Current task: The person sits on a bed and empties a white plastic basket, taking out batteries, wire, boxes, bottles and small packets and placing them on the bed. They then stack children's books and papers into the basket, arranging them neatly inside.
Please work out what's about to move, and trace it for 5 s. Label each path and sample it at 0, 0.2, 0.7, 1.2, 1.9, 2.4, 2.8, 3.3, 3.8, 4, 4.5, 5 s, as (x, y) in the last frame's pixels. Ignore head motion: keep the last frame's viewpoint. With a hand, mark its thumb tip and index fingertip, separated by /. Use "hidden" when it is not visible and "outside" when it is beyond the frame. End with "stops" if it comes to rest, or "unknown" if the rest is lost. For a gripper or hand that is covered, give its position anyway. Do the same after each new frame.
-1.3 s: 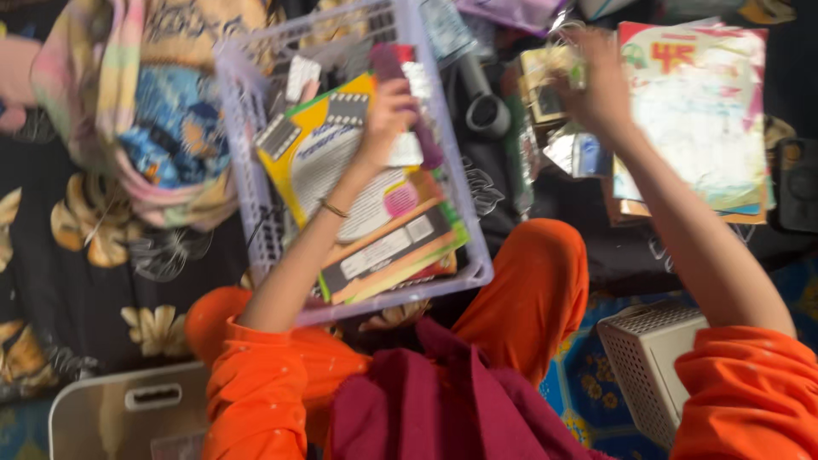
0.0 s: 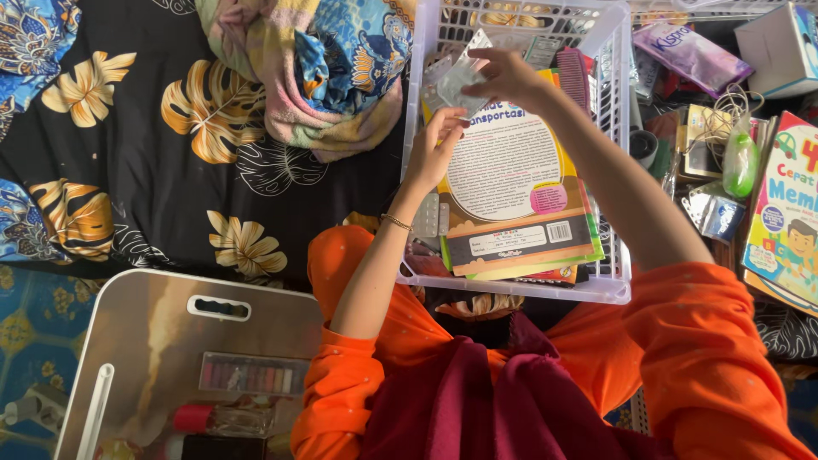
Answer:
yellow Alat Transportasi book: (509, 172) (509, 172) (509, 172) (509, 172) (509, 172) (512, 162) (565, 139) (515, 111) (510, 117) (511, 116) (500, 110) (504, 115)
orange and green Mengenal Diriku book: hidden hidden hidden hidden hidden hidden (490, 164) (490, 164) (518, 234) (519, 234) (604, 160) (553, 119)
bunch of silver pill blister packs: (458, 77) (455, 84) (468, 54) (472, 51) (472, 51) (472, 51) (472, 51) hidden hidden hidden hidden hidden
small grey pill blister strip: (426, 217) (426, 217) (426, 217) (424, 223) (489, 28) (472, 33) (472, 33) hidden hidden hidden hidden hidden
left hand: (461, 127)/(465, 113) (461, 128)/(466, 114) (437, 107)/(442, 92) (464, 130)/(464, 112) (475, 126)/(450, 88) (486, 155)/(477, 119) (502, 141)/(505, 105) (459, 124)/(456, 74) (448, 125)/(439, 86) (449, 124)/(437, 83) (434, 121)/(418, 84) (454, 127)/(442, 97)
right hand: (472, 97)/(474, 63) (457, 107)/(460, 73) (474, 78)/(478, 65) (432, 241)/(427, 210) (500, 60)/(511, 50) (555, 112)/(569, 89) (616, 40)/(617, 36) (554, 109)/(563, 88) (573, 139)/(578, 121) (567, 155)/(587, 120) (637, 137)/(657, 101) (548, 141)/(577, 77)

